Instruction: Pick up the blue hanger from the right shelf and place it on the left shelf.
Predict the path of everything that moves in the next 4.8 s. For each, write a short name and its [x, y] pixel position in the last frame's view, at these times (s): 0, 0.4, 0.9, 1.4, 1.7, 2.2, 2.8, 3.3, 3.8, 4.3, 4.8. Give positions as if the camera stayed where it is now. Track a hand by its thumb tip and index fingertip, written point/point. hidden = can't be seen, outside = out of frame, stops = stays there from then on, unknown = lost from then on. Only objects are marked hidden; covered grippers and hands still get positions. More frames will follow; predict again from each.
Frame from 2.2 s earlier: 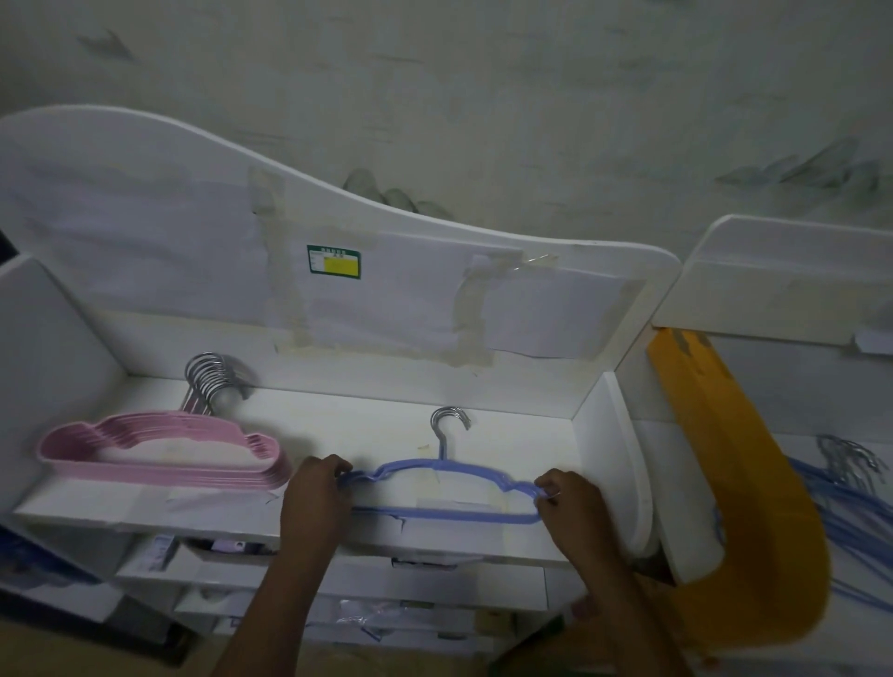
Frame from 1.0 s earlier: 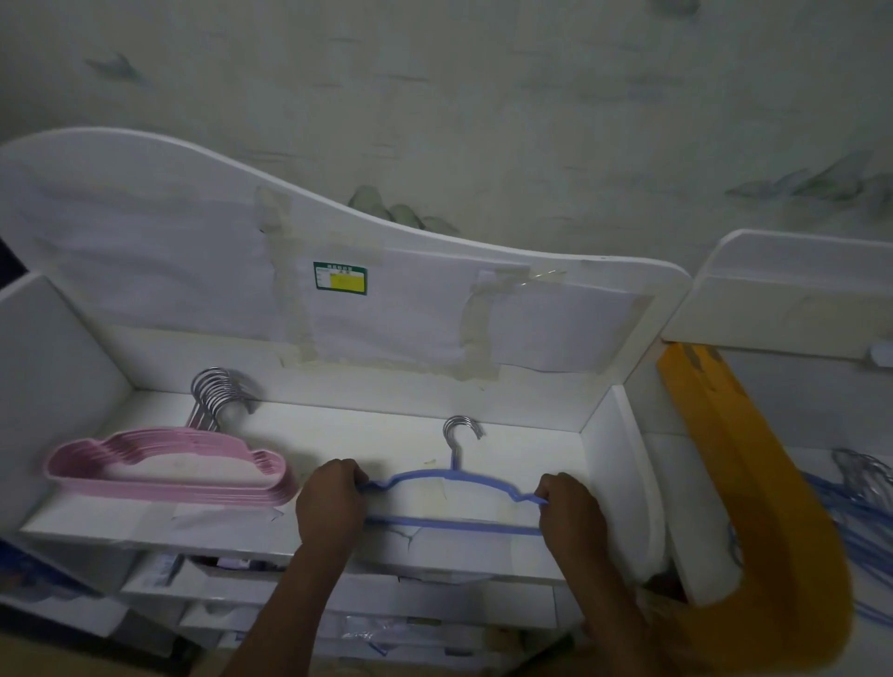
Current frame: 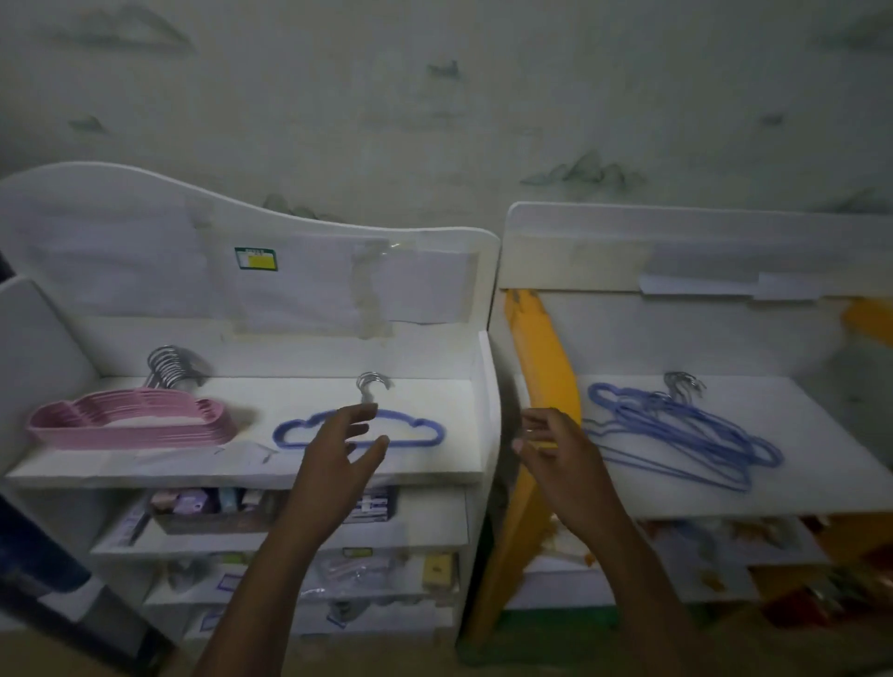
blue hanger: hidden hidden hidden [709, 417] [694, 422] [693, 419] [695, 384] [703, 385] [704, 386] [723, 387] [794, 437]
blue hanger: hidden hidden hidden hidden hidden [696, 427] [685, 431] [680, 434] [690, 431] [716, 424] [774, 472]
left hand: [382, 440]/[377, 408] [540, 513]/[532, 473] [668, 479]/[667, 451] [646, 415]/[644, 401] [629, 412]/[622, 400] [625, 398]/[625, 399] [613, 378]/[627, 378] [615, 374]/[625, 376] [615, 375]/[627, 375] [624, 379]/[641, 378] [675, 438]/[688, 433]
right hand: [517, 439]/[523, 411] [728, 552]/[735, 520] [847, 550]/[857, 524] [806, 464]/[811, 448] [784, 462]/[789, 446] [786, 457]/[791, 444] [784, 446]/[781, 438] [780, 458]/[778, 453] [795, 452]/[796, 448] [824, 439]/[816, 436] outside/[884, 475]

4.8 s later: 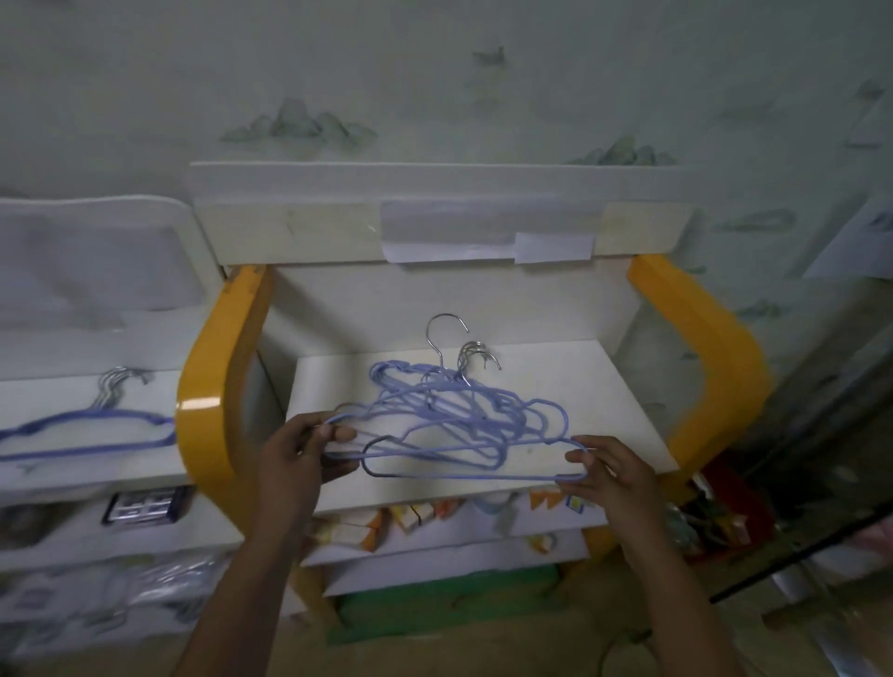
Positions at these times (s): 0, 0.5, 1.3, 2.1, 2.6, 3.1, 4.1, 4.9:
stack of blue hangers: [84, 433] [84, 433] [84, 433] [84, 433] [84, 433] [84, 433] [84, 433] [101, 439]
blue hanger: [446, 417] [298, 452] outside outside outside outside [53, 417] [79, 430]
blue hanger: [474, 451] [356, 471] outside [34, 416] [57, 424] [73, 426] stops
left hand: [324, 428]/[342, 422] [141, 499]/[163, 484] outside outside outside outside outside outside
right hand: [584, 454]/[575, 445] [483, 457]/[474, 445] [126, 472]/[121, 462] [138, 397]/[127, 390] [150, 417]/[151, 411] [174, 422]/[169, 412] [175, 410]/[182, 406] [161, 417]/[169, 419]

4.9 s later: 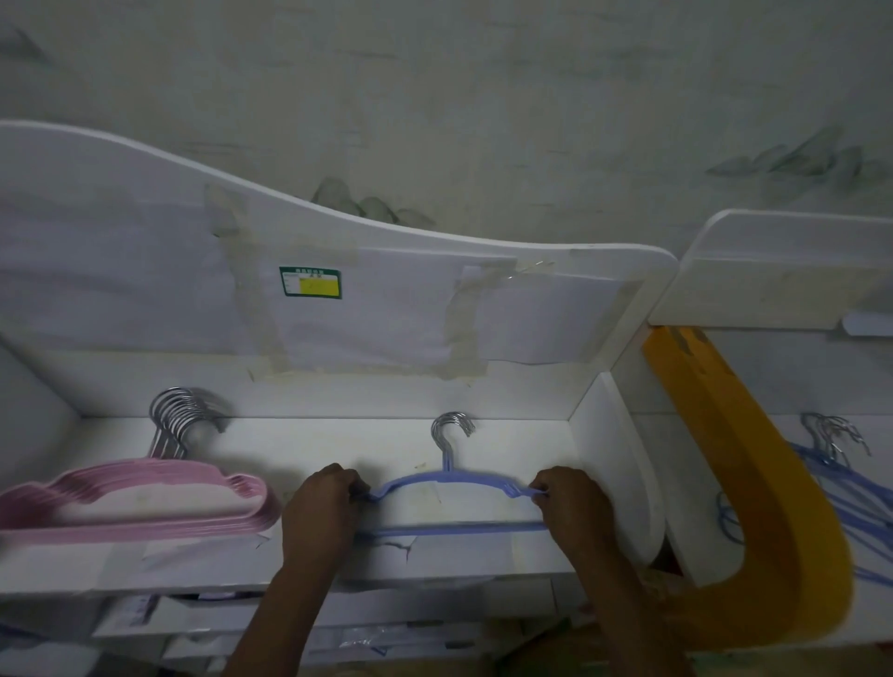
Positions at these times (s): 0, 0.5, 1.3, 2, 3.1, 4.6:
left hand: [354, 495]/[363, 489] [363, 491]/[369, 484] [358, 492]/[356, 466] outside/[567, 635] outside [828, 494]/[833, 505]
right hand: [532, 490]/[534, 492] [517, 493]/[521, 490] [538, 495]/[543, 476] outside/[816, 664] outside outside

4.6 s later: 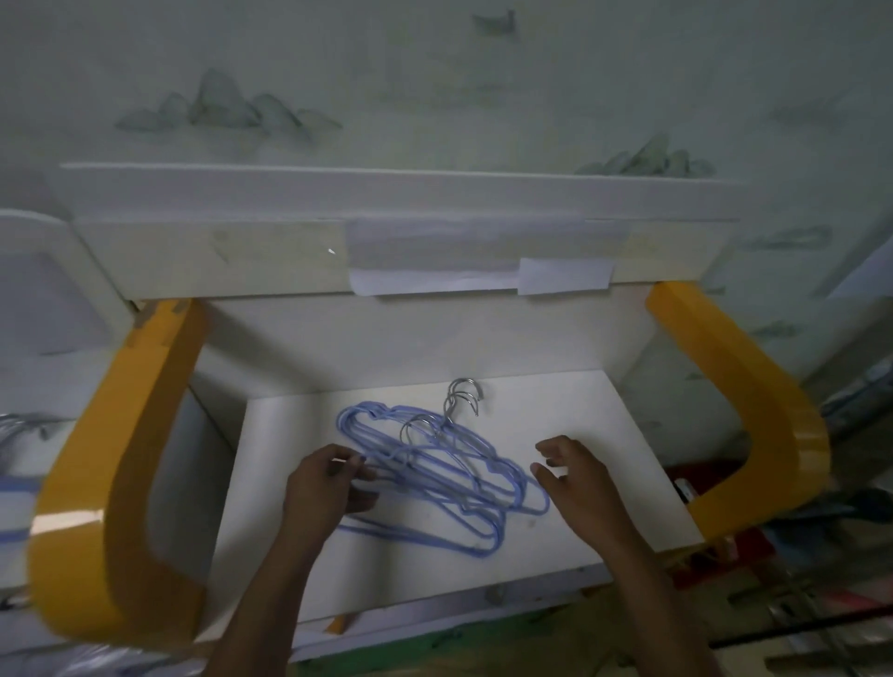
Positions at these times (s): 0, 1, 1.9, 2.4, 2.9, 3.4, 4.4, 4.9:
blue hanger: [430, 477] [372, 475] [369, 475] [375, 492] [237, 676] outside outside outside
blue hanger: [453, 468] [404, 503] [403, 509] [426, 538] [344, 649] outside outside outside
left hand: [355, 460]/[361, 472] [255, 474]/[266, 470] [242, 477]/[257, 473] [207, 521]/[232, 514] outside outside outside outside
right hand: [536, 467]/[538, 451] [494, 529]/[499, 519] [525, 528]/[516, 520] [561, 543]/[544, 538] [512, 642]/[492, 624] outside outside outside

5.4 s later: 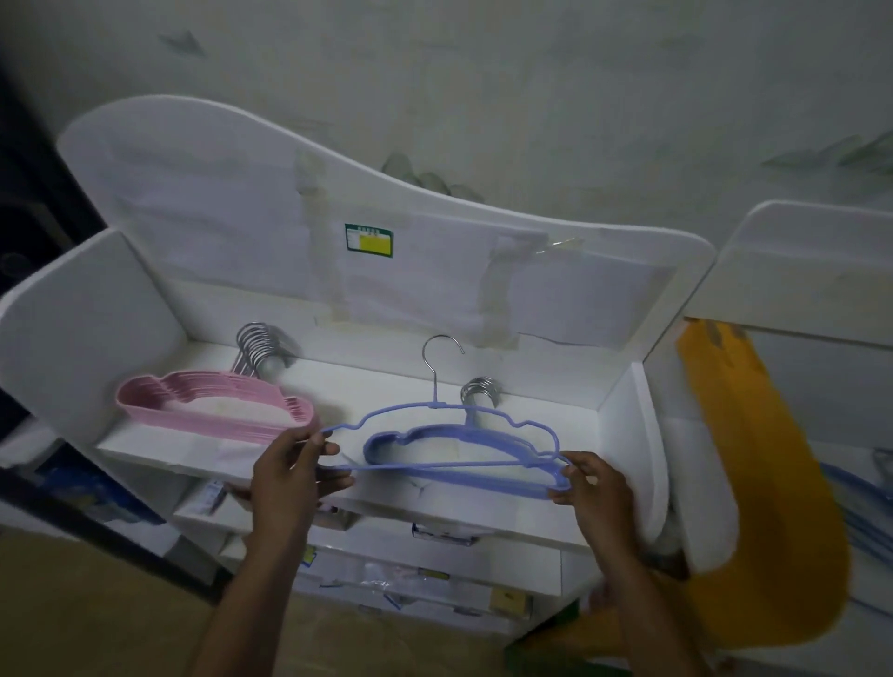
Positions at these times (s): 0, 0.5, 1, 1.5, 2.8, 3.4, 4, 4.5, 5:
blue hanger: [438, 436] [452, 436] [461, 449] [464, 451] [465, 457] hidden hidden hidden hidden
left hand: [317, 436]/[327, 433] [346, 414]/[354, 418] [373, 434]/[381, 439] [370, 445]/[383, 432] [389, 435]/[397, 427] [390, 431]/[392, 411] [507, 601]/[497, 540] outside outside
right hand: [571, 471]/[560, 461] [581, 460]/[570, 457] [570, 457]/[564, 459] [558, 467]/[565, 467] [535, 468]/[545, 474] [555, 457]/[561, 444] [694, 636]/[710, 582] outside outside

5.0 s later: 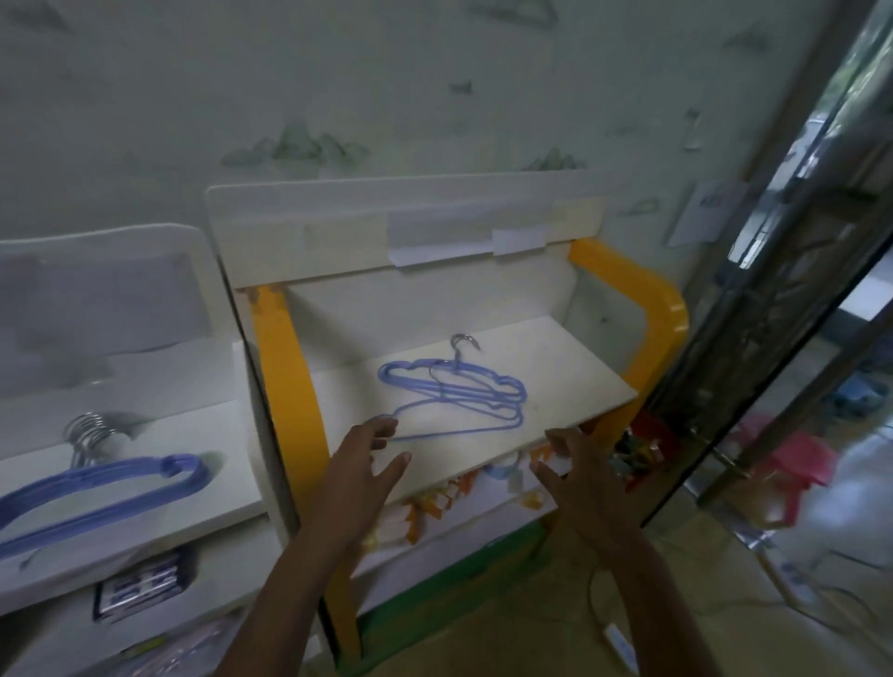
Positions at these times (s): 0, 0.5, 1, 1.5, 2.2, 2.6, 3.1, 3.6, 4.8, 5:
blue hanger: [446, 419] [446, 419] [444, 429] [446, 405] [427, 372] [428, 360] [435, 362] [461, 389] outside outside
blue hanger: [455, 385] [455, 385] [455, 385] [455, 385] [455, 385] [456, 380] [462, 383] [492, 415] [149, 576] [80, 599]
left hand: [407, 453]/[398, 421] [407, 411]/[396, 392] [374, 432]/[374, 421] [373, 398]/[382, 394] [360, 380]/[369, 374] [363, 373]/[370, 368] [363, 382]/[373, 376] [382, 422]/[395, 413] outside outside
right hand: [535, 463]/[547, 434] [519, 398]/[527, 378] [508, 396]/[510, 378] [513, 371]/[511, 360] [512, 406]/[510, 399] [517, 381]/[513, 381] [517, 382]/[515, 382] [573, 401]/[565, 402] [293, 507]/[274, 513] [225, 529]/[201, 537]

